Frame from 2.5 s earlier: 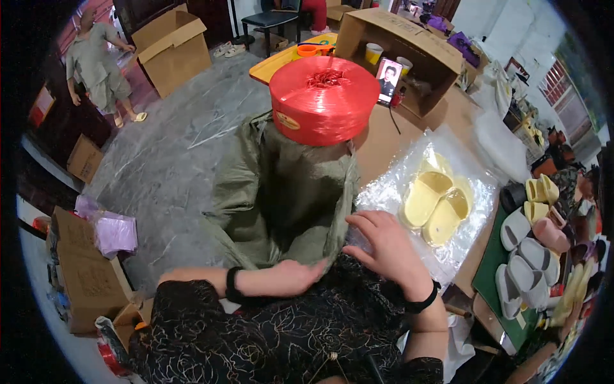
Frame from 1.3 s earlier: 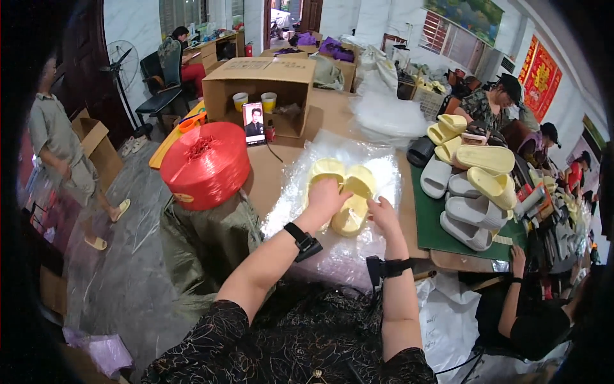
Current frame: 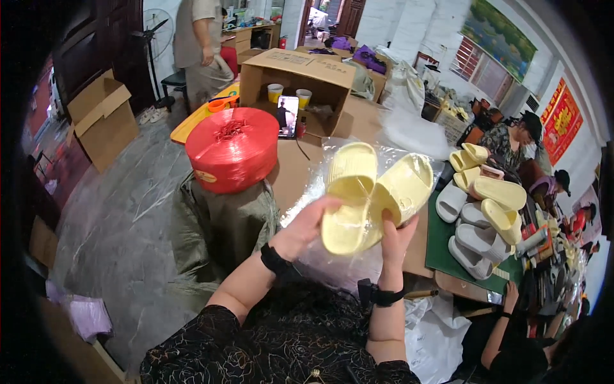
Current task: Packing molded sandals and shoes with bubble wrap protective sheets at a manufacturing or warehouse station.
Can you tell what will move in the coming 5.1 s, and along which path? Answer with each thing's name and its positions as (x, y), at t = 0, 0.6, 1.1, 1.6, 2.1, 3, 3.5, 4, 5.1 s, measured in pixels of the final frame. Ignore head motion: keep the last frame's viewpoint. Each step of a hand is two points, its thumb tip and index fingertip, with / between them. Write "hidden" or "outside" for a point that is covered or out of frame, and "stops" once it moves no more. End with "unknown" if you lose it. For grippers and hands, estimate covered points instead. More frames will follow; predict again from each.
bagged pair of yellow sandals: (372, 197) (178, 216) hidden hidden hidden hidden hidden hidden hidden
green woven sack: (223, 230) (223, 230) (227, 232) (201, 248) (194, 245) (219, 234) stops
pair of yellow sandals: (501, 204) (501, 204) (501, 204) (501, 204) (501, 204) (501, 204) (501, 204) (498, 197) (376, 214)
stack of clear plastic bags: (341, 230) (341, 230) (341, 230) (341, 230) (341, 230) (357, 218) (352, 221) stops
left hand: (338, 205)/(346, 197) (171, 242)/(167, 227) (235, 255)/(235, 255) (143, 258)/(121, 258) (208, 294)/(209, 271) (325, 199)/(313, 178) (320, 213)/(312, 182) unknown
right hand: (386, 211)/(404, 199) (348, 240)/(365, 219) (343, 249)/(361, 229) (347, 248)/(363, 228) (344, 247)/(360, 228) (395, 235)/(417, 229) (442, 215)/(451, 214) (492, 203)/(490, 205) (401, 225)/(395, 226)

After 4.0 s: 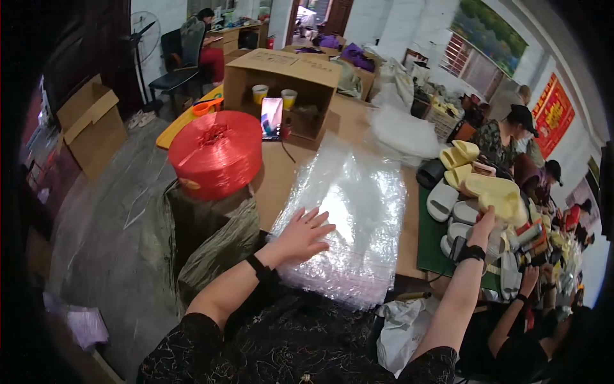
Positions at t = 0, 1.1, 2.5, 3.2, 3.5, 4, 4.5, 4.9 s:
pair of yellow sandals: (496, 197) (368, 218) (419, 241) (417, 275) (415, 277) (411, 279) (407, 276) (362, 277)
right hand: (490, 203)/(488, 205) (395, 228)/(389, 229) (424, 245)/(422, 242) (418, 276)/(416, 266) (416, 278)/(418, 267) (413, 280)/(417, 267) (409, 278)/(413, 266) (369, 278)/(371, 271)

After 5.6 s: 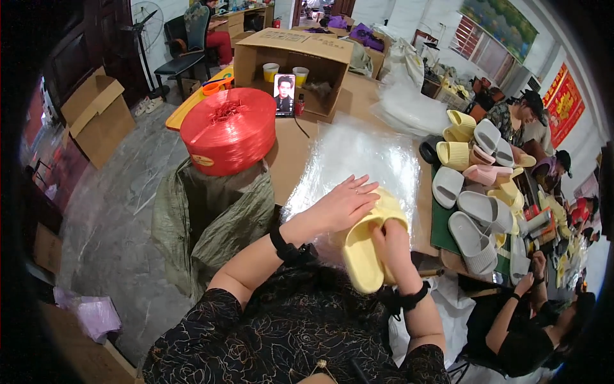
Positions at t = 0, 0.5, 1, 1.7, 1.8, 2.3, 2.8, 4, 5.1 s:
pair of yellow sandals: (372, 240) (370, 184) (366, 170) (362, 182) stops
left hand: (370, 208)/(376, 198) (368, 221)/(381, 207) (340, 223)/(355, 207) (315, 211)/(308, 177) (311, 211)/(308, 179) (303, 212)/(308, 191) (290, 214)/(300, 196) (306, 188)/(304, 199) (338, 215)/(346, 196)
right hand: (374, 226)/(383, 231) (369, 185)/(376, 188) (356, 177)/(377, 166) (395, 232)/(404, 220) (401, 233)/(410, 219) (394, 246)/(409, 223) (410, 248)/(413, 229) (402, 224)/(401, 235) (376, 221)/(393, 205)

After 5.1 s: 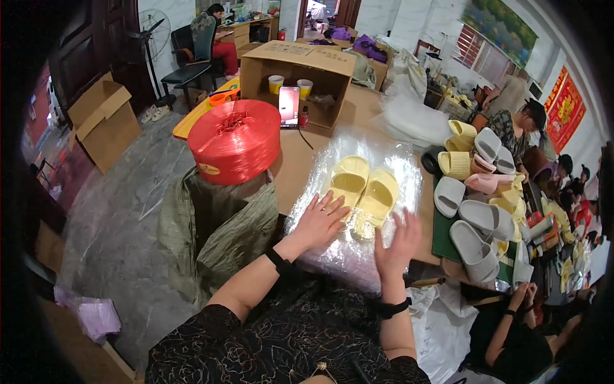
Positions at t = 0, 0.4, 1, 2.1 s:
right hand: (378, 231)/(395, 214) (353, 237)/(371, 217) (359, 240)/(377, 219) (358, 240)/(376, 220)

